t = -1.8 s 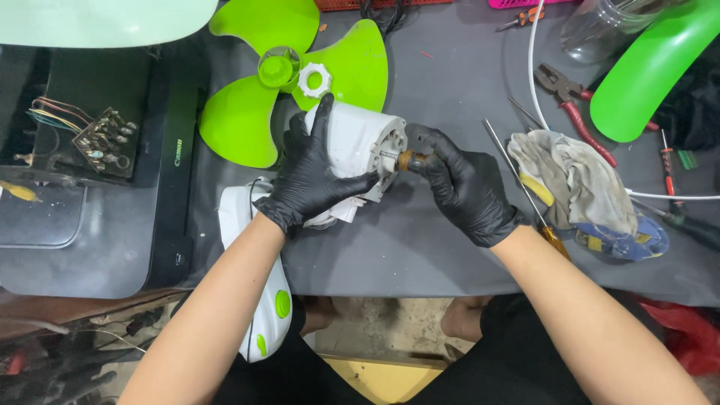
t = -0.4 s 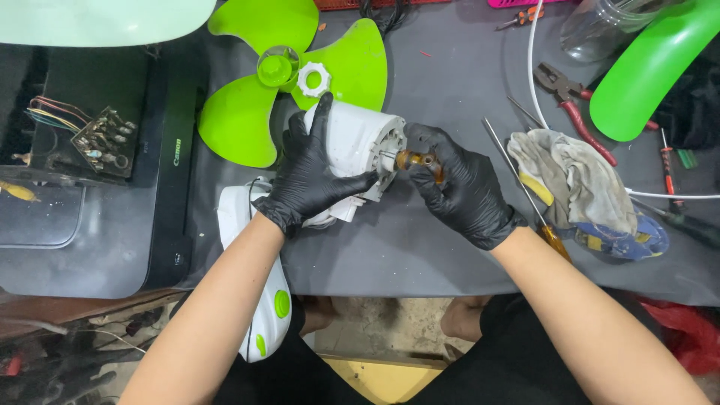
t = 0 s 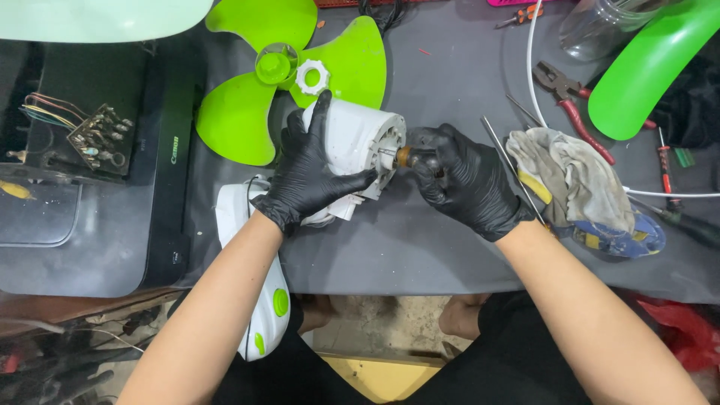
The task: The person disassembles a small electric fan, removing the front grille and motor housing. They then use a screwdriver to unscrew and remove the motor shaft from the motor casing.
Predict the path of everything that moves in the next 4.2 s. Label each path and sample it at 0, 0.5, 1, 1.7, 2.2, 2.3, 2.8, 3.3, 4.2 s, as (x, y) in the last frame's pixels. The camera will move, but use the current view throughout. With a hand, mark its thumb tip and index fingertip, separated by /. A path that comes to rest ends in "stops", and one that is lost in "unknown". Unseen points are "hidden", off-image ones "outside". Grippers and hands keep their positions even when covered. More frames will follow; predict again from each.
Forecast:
stubby amber-handled screwdriver: (407, 156) (410, 158) (414, 155) (406, 158) (407, 165) (406, 164) (412, 155) (404, 155) (454, 147)
right hand: (419, 152)/(416, 130) (418, 154)/(419, 128) (415, 158)/(420, 130) (424, 154)/(421, 125) (427, 162)/(421, 136) (427, 160)/(424, 138) (437, 148)/(432, 148) (419, 166)/(416, 148) (458, 158)/(452, 146)

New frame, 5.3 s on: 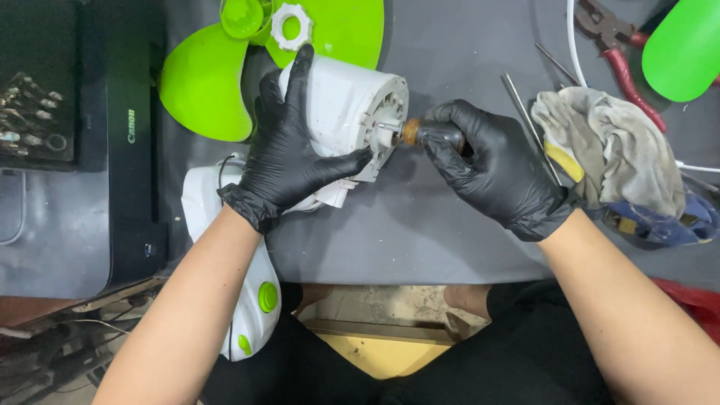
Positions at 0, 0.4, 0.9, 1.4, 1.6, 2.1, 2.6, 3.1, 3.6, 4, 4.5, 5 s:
right hand: (428, 139)/(423, 131) (415, 157)/(414, 125) (427, 122)/(421, 126) (419, 149)/(415, 111) (436, 119)/(419, 93) (424, 124)/(420, 97) (432, 117)/(411, 93) (421, 124)/(413, 91) (423, 141)/(419, 99) (434, 119)/(416, 92) (427, 141)/(428, 126) (439, 127)/(438, 147)

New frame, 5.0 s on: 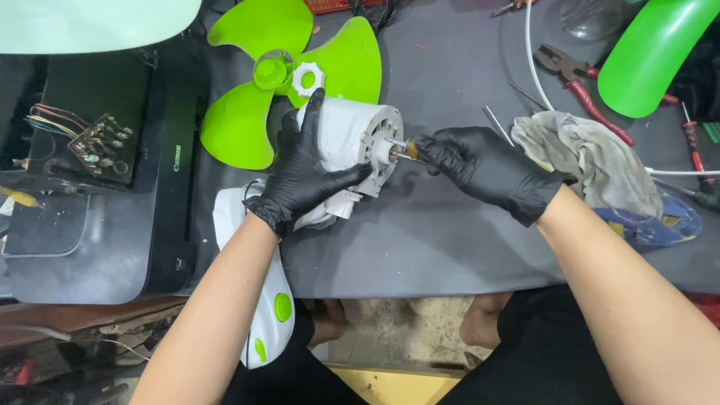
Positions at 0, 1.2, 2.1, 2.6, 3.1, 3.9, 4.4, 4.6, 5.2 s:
stubby amber-handled screwdriver: (413, 149) (403, 147) (401, 147) (397, 149) (402, 143) stops
left hand: (372, 171)/(318, 89) (371, 170)/(318, 88) (370, 169)/(316, 88) (382, 151)/(383, 130) (379, 146)/(387, 138) stops
right hand: (425, 143)/(426, 162) (420, 135)/(435, 159) (412, 137)/(431, 162) (405, 139)/(429, 158) (407, 133)/(425, 151) (420, 134)/(442, 159) stops

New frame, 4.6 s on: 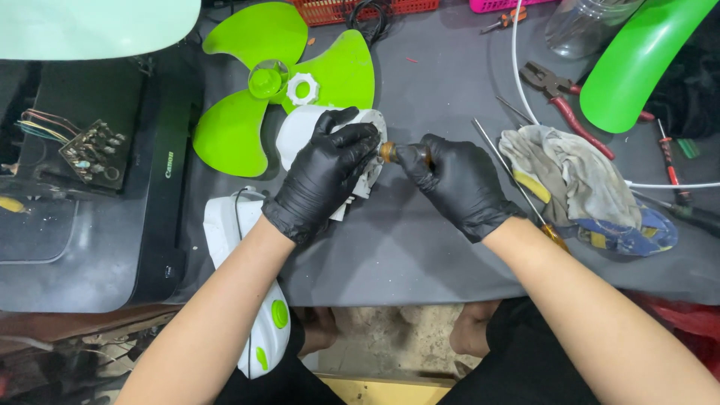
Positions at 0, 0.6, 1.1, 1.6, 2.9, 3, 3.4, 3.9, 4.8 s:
right hand: (409, 147)/(428, 172) (413, 144)/(432, 169) (411, 143)/(421, 166) (421, 145)/(433, 169) (410, 148)/(429, 154) (414, 145)/(432, 155) (416, 144)/(432, 154) (411, 140)/(434, 152) (419, 140)/(434, 159)

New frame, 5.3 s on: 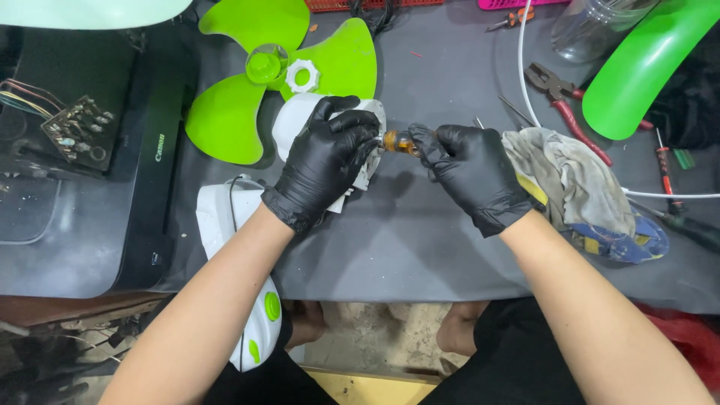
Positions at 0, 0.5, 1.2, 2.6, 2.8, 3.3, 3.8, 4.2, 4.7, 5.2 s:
left hand: (372, 139)/(375, 137) (375, 141)/(377, 136) (374, 139)/(375, 136) (373, 138)/(377, 136) (375, 140)/(378, 137) (376, 138)/(379, 134) (374, 138)/(379, 131) (375, 138)/(378, 132) (374, 137)/(379, 131) (373, 141)/(376, 123)
right hand: (423, 134)/(435, 158) (419, 142)/(429, 153) (419, 135)/(435, 151) (405, 135)/(434, 139) (416, 130)/(437, 152) (424, 129)/(438, 154) (419, 143)/(428, 149) (408, 146)/(428, 117) (409, 137)/(423, 113) (425, 130)/(421, 136)

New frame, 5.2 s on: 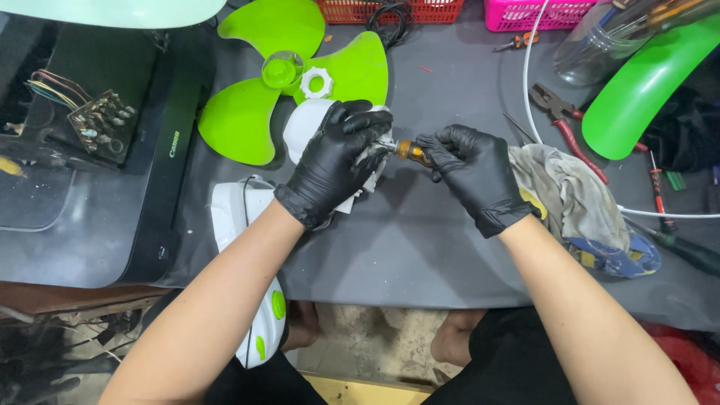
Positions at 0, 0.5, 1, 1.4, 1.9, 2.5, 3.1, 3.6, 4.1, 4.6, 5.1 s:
stubby amber-handled screwdriver: (409, 150) (443, 141) (427, 153) (412, 159) (413, 163) (410, 172) (411, 171) (413, 168) (416, 166) (417, 162) (412, 162)
left hand: (381, 149)/(386, 131) (371, 167)/(360, 102) (368, 178)/(367, 115) (367, 176)/(367, 115) (369, 177)/(368, 115) (367, 177)/(366, 117) (386, 164)/(391, 159) (384, 161)/(387, 154) (382, 160)/(385, 152) (383, 158)/(385, 137) (384, 158)/(386, 152)
right hand: (432, 141)/(428, 146) (462, 126)/(461, 121) (448, 158)/(451, 142) (433, 161)/(436, 146) (432, 161)/(435, 149) (415, 182)/(425, 159) (419, 182)/(424, 168) (432, 164)/(424, 170) (422, 174)/(432, 144) (428, 164)/(430, 143) (434, 156)/(424, 162)

